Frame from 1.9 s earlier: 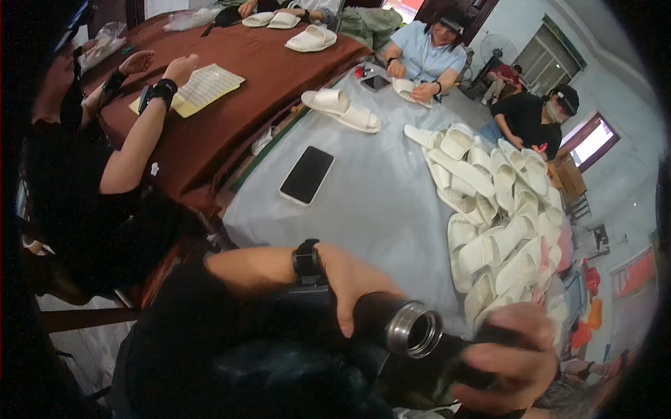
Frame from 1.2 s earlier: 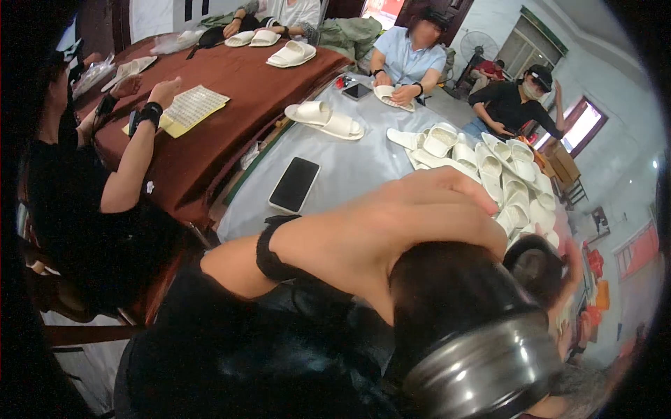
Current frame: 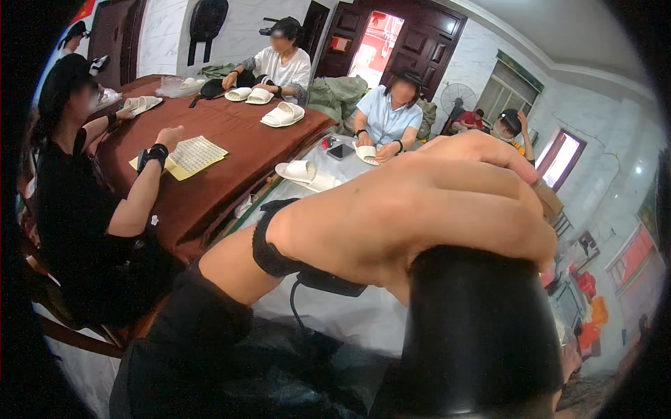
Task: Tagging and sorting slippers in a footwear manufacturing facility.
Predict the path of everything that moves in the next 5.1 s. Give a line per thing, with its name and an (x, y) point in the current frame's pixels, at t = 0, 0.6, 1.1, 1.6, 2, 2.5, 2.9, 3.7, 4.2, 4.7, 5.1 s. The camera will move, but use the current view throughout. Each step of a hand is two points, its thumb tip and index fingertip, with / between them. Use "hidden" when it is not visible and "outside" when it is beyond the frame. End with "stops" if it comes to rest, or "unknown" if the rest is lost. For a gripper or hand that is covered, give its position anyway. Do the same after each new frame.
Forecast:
black thermos bottle: (482, 330) (476, 319) (424, 329) (369, 320) (370, 321) (331, 343) (342, 346) (359, 383) (410, 416) hidden hidden
black thermos lid: hidden hidden (494, 289) (410, 309) (403, 311) (357, 340) (374, 345) (385, 399) (421, 414) hidden hidden
left hand: (464, 318)/(536, 267) (460, 301)/(525, 247) (427, 312)/(443, 285) (357, 344)/(376, 312) (360, 343)/(371, 310) (311, 363)/(350, 347) (328, 366)/(355, 340) (338, 388)/(368, 372) (394, 366)/(418, 351) (325, 301)/(329, 296) (317, 309)/(321, 304)
right hand: (473, 337)/(499, 279) (464, 321)/(495, 272) (474, 324)/(512, 262) (415, 336)/(407, 301) (390, 312)/(418, 298) (366, 361)/(349, 333) (352, 363)/(393, 336) (363, 410)/(396, 389) (409, 408)/(435, 410) (388, 377)/(387, 382) (370, 320)/(370, 323)

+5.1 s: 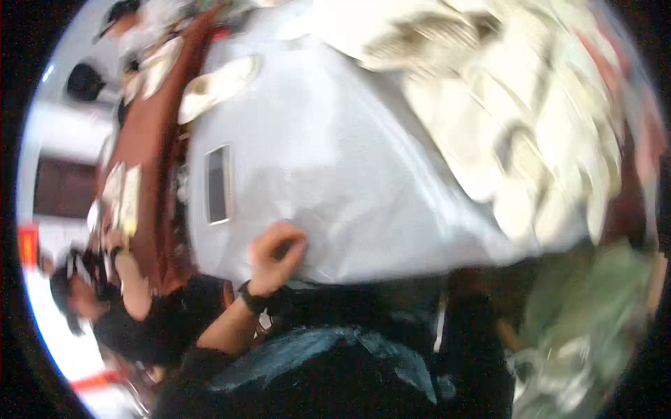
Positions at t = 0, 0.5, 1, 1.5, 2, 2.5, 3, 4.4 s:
white slide slipper: (204, 96) (204, 96) (204, 96) (204, 96) (226, 84) (236, 74) (316, 125) (289, 183)
white slide slipper: (235, 78) (235, 78) (235, 78) (235, 78) (257, 69) (289, 60) (403, 158) (358, 157)
left hand: (303, 245)/(301, 238) (321, 241)/(320, 231) (320, 238)/(320, 226) (205, 119)/(201, 102) (215, 78)/(206, 80) (210, 77)/(208, 63) (281, 120)/(284, 89) (284, 203)/(280, 172)
right hand: (416, 173)/(419, 175) (255, 171)/(260, 167) (279, 196)/(282, 192) (397, 215)/(400, 210) (475, 275)/(479, 271) (412, 209)/(426, 154) (437, 194)/(448, 162) (349, 208)/(333, 183)

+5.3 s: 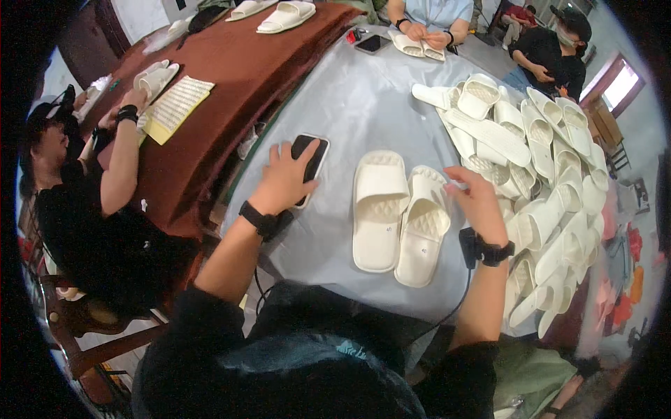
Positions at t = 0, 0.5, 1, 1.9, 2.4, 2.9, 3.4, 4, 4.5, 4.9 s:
white slide slipper: (424, 225) (419, 222) (417, 229) (409, 228) (414, 224) stops
smartphone in white case: (305, 166) (288, 154) (283, 162) stops
white slide slipper: (533, 299) (533, 299) (533, 299) (533, 299) (533, 299) (553, 289) (547, 290) (571, 266) (569, 271) (565, 282)
left hand: (311, 185)/(315, 142) (302, 176)/(303, 134) (415, 211)/(431, 171) (393, 199)/(413, 168) (397, 202)/(416, 171) (396, 201)/(418, 172) (394, 196)/(413, 169) stops
right hand: (447, 188)/(447, 172) (427, 203)/(434, 171) (440, 188)/(444, 169) (419, 181)/(422, 174) (427, 180)/(431, 171) (531, 291)/(540, 287) (515, 299)/(532, 288) (557, 271)/(569, 263) (553, 285)/(560, 282) (537, 307)/(534, 311)

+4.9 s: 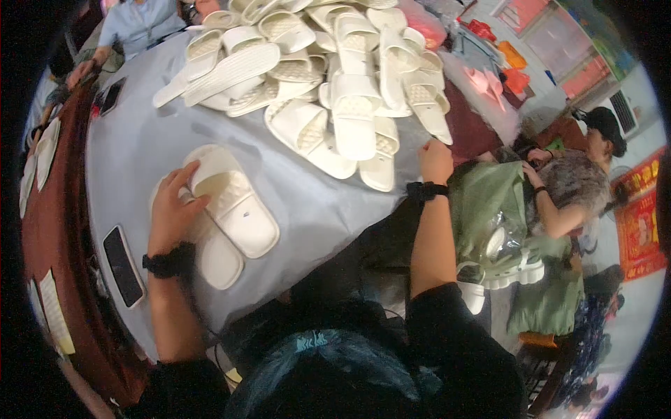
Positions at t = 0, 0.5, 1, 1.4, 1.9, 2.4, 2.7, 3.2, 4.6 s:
thin plastic tag string: hidden hidden hidden (323, 280) (248, 312) (254, 319) (232, 286) (205, 236) hidden
left hand: (198, 204)/(195, 165) (196, 203)/(189, 166) (235, 213)/(238, 159) (292, 281)/(294, 270) (248, 316)/(239, 312) (256, 332)/(243, 327) (242, 301)/(235, 301) (221, 248)/(218, 257) (148, 205)/(146, 204)
right hand: (422, 146)/(424, 150) (422, 151)/(425, 154) (384, 249)/(388, 248) (353, 294)/(357, 288) (306, 224)/(308, 220) (235, 207)/(236, 205) (224, 194)/(225, 188) (239, 227)/(216, 219) (235, 216)/(218, 202)

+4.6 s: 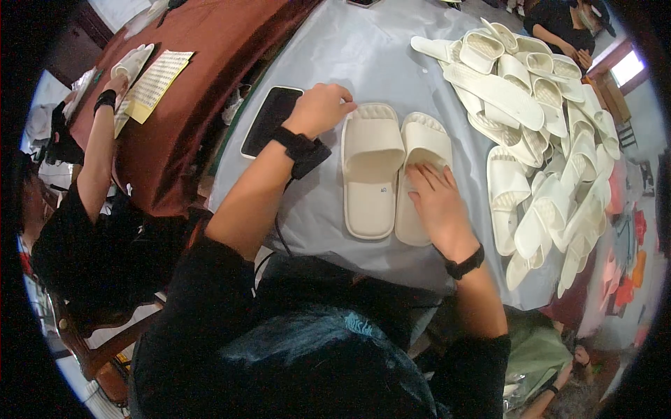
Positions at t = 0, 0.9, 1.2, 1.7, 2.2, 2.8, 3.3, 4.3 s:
left hand: (349, 106)/(345, 103) (454, 136)/(446, 117) (443, 117)/(441, 109) (460, 138)/(450, 116) (431, 114)/(427, 115) (420, 108)/(413, 107) (416, 117)/(413, 119) (416, 108)/(412, 111)
right hand: (414, 194)/(414, 171) (414, 194)/(415, 182) (414, 187)/(415, 178) (414, 187)/(414, 173) (426, 189)/(423, 175) (430, 98)/(426, 97) (424, 109)/(424, 110) (434, 104)/(433, 117)

